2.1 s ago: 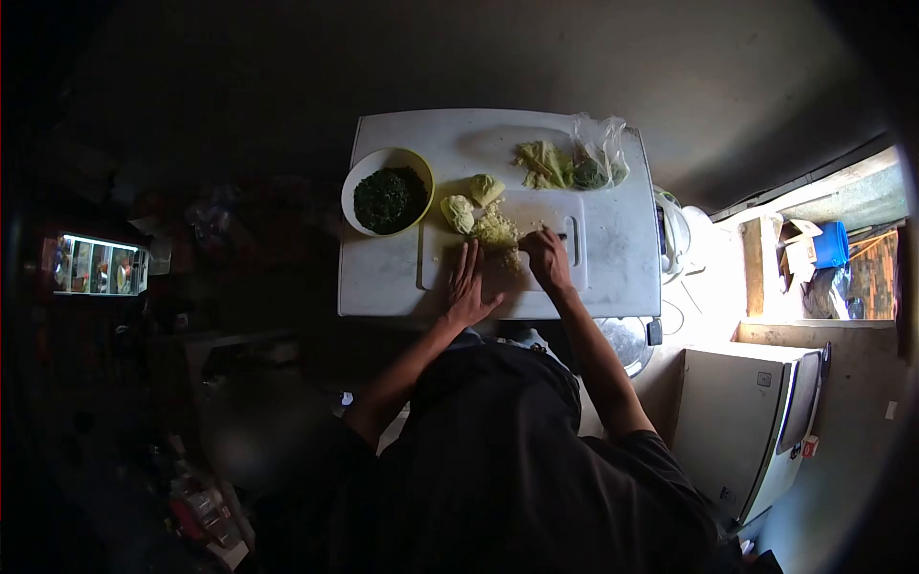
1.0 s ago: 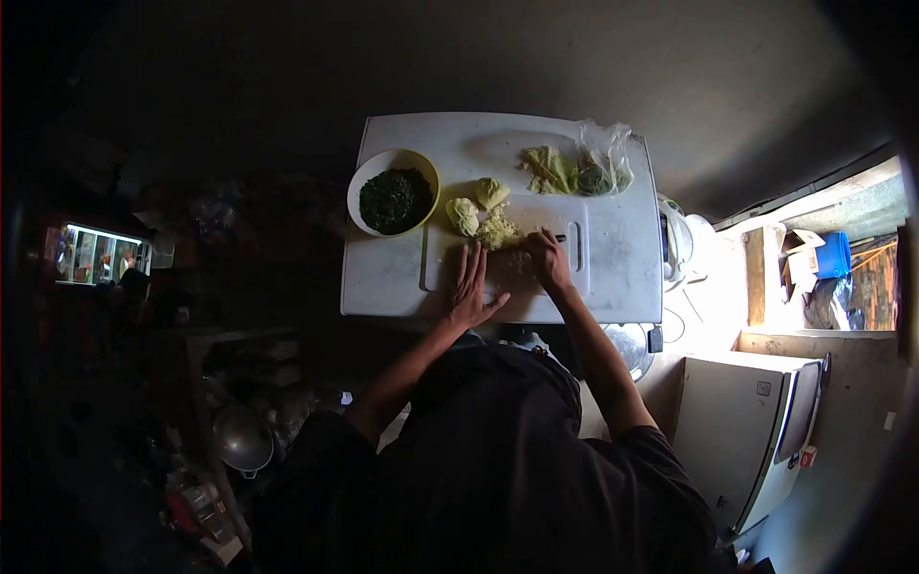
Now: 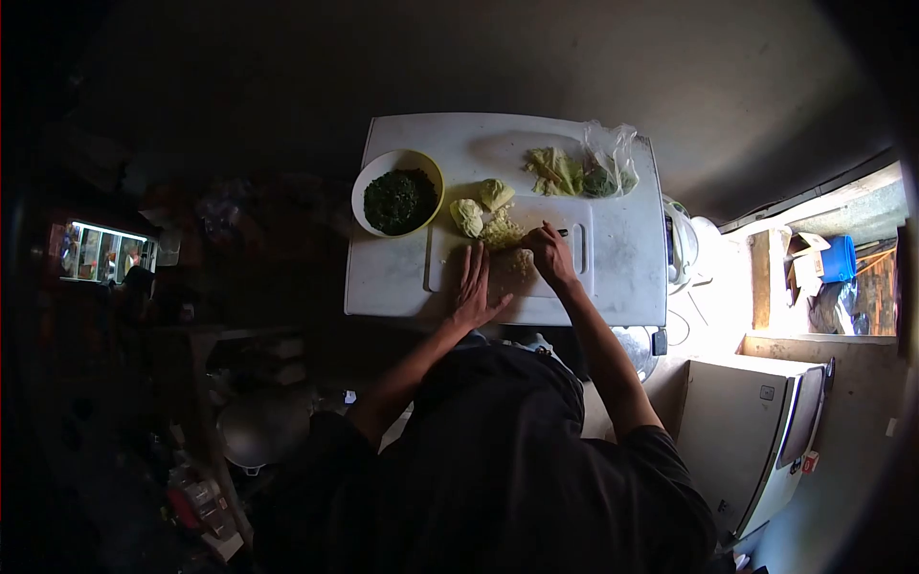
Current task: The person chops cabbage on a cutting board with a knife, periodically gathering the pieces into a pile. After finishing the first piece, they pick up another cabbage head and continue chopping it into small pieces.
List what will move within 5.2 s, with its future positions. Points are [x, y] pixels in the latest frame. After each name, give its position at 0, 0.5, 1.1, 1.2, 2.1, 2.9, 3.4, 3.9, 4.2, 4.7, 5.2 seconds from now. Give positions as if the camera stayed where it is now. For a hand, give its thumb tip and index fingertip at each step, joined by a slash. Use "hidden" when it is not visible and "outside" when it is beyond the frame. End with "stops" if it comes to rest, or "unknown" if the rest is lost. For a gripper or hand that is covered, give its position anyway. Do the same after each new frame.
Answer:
kitchen knife: [518, 244] [519, 240] [516, 237] [516, 239] [515, 237] [512, 237] [515, 246] [516, 259] [515, 262] [515, 277] [520, 272]
right hand: [534, 242]/[523, 236] [533, 240]/[524, 237] [530, 239]/[521, 235] [531, 234]/[521, 232] [523, 234]/[516, 233] [523, 234]/[514, 232] [530, 244]/[523, 241] [528, 261]/[524, 257] [525, 264]/[524, 262] [526, 282]/[526, 281] [531, 276]/[527, 273]

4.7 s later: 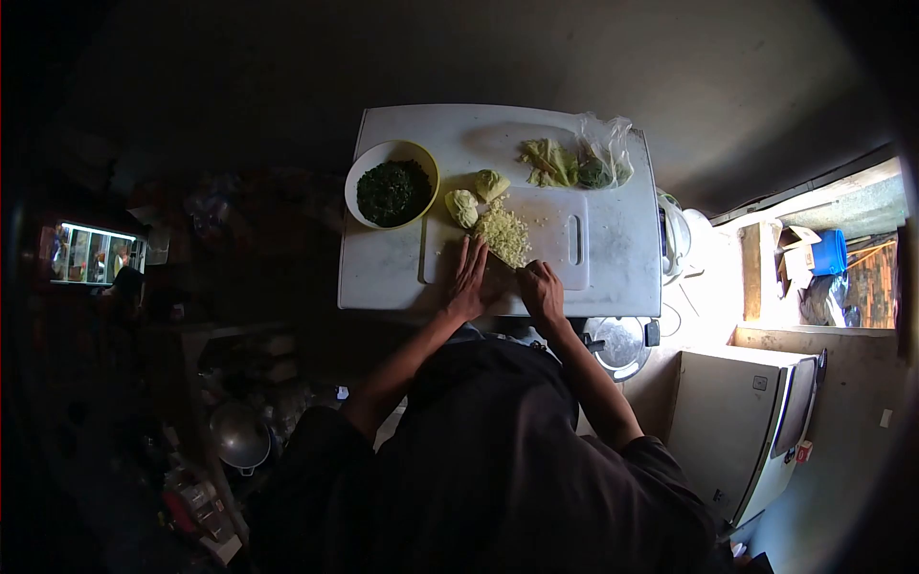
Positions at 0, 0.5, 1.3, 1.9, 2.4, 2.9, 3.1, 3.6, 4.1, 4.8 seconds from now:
kitchen knife: [511, 268] [516, 263] [520, 263] [523, 256] [523, 251] [523, 248] [523, 248] [523, 245] [522, 241] [523, 236]
right hand: [522, 273]/[522, 272] [527, 267]/[523, 264] [534, 264]/[530, 262] [537, 260]/[534, 257] [540, 254]/[533, 250] [540, 249]/[532, 245] [539, 252]/[532, 249] [539, 245]/[533, 242] [541, 240]/[533, 238] [541, 236]/[533, 232]

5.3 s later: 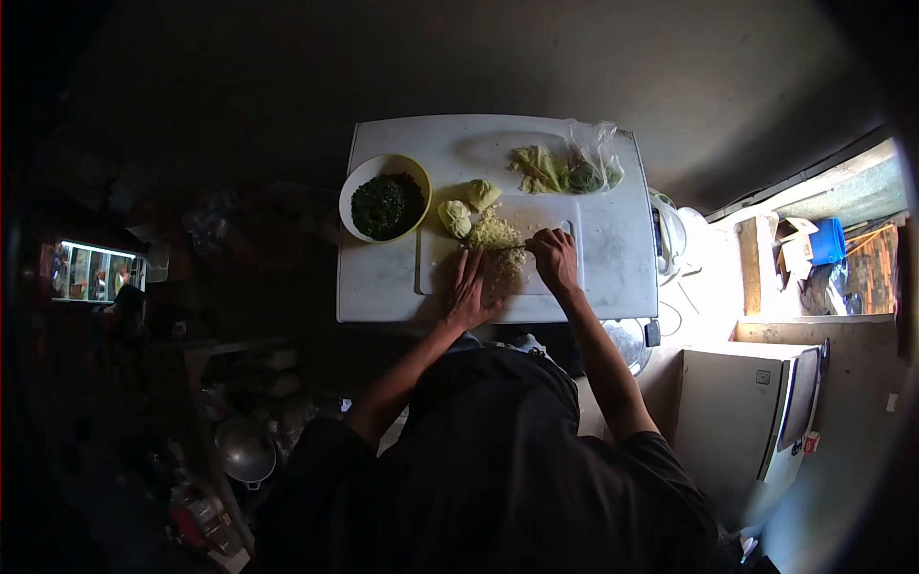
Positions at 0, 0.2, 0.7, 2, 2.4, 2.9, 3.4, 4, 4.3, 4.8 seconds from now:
kitchen knife: [518, 245] [517, 258] [502, 279] [511, 257] [528, 228] [533, 221] [520, 247] [517, 253] [520, 258] [533, 257]
right hand: [532, 245]/[529, 243] [533, 260]/[532, 258] [516, 288]/[513, 284] [530, 263]/[524, 260] [543, 231]/[540, 229] [547, 227]/[544, 225] [535, 253]/[530, 248] [534, 255]/[527, 250] [539, 262]/[530, 257] [542, 269]/[543, 266]

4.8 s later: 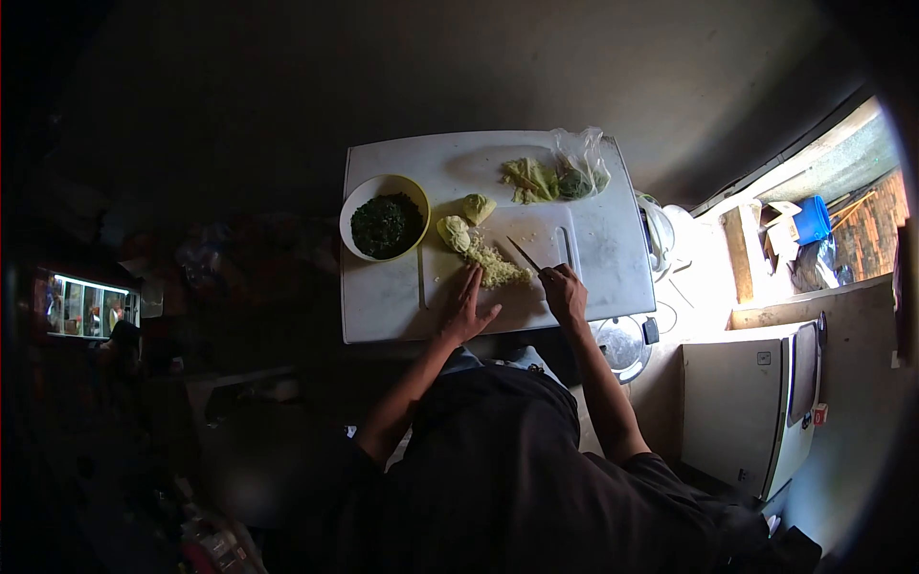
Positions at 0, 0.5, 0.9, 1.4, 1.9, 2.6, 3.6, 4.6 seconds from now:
kitchen knife: [533, 264] [511, 265] [502, 281] [504, 282] [502, 271] [506, 269] [501, 263] [502, 262]
left hand: [499, 304]/[481, 264] [476, 276]/[474, 269] [467, 277]/[464, 265] [484, 298]/[472, 268] [486, 293]/[467, 263] [488, 297]/[473, 262] [485, 293]/[467, 263] [488, 279]/[469, 265]
right hand: [542, 274]/[543, 271] [517, 276]/[519, 272] [516, 291]/[515, 285] [516, 290]/[514, 284] [516, 275]/[511, 271] [522, 271]/[513, 266] [518, 258]/[512, 259] [517, 257]/[512, 256]

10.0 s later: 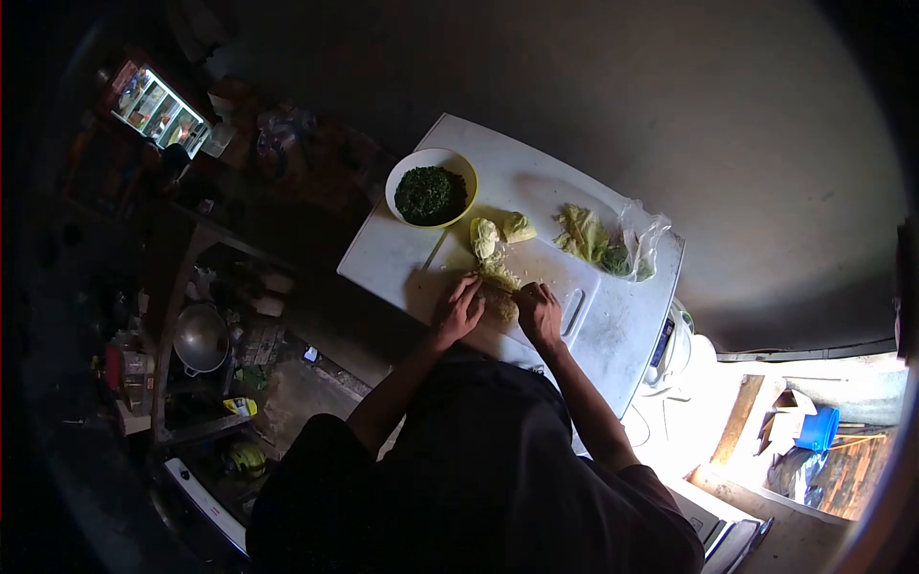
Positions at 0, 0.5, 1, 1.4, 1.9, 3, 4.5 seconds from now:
kitchen knife: [508, 293] [510, 282] [509, 279] [506, 275] [505, 267] [511, 272] [508, 260]
left hand: [484, 296]/[481, 275] [484, 296]/[478, 272] [484, 295]/[476, 270] [483, 294]/[474, 265] [487, 295]/[475, 261] [487, 286]/[478, 256] [487, 286]/[476, 253]
right hand: [520, 296]/[516, 294] [523, 286]/[518, 284] [521, 284]/[518, 278] [519, 279]/[517, 271] [521, 272]/[513, 263] [519, 275]/[513, 267] [523, 263]/[516, 258]

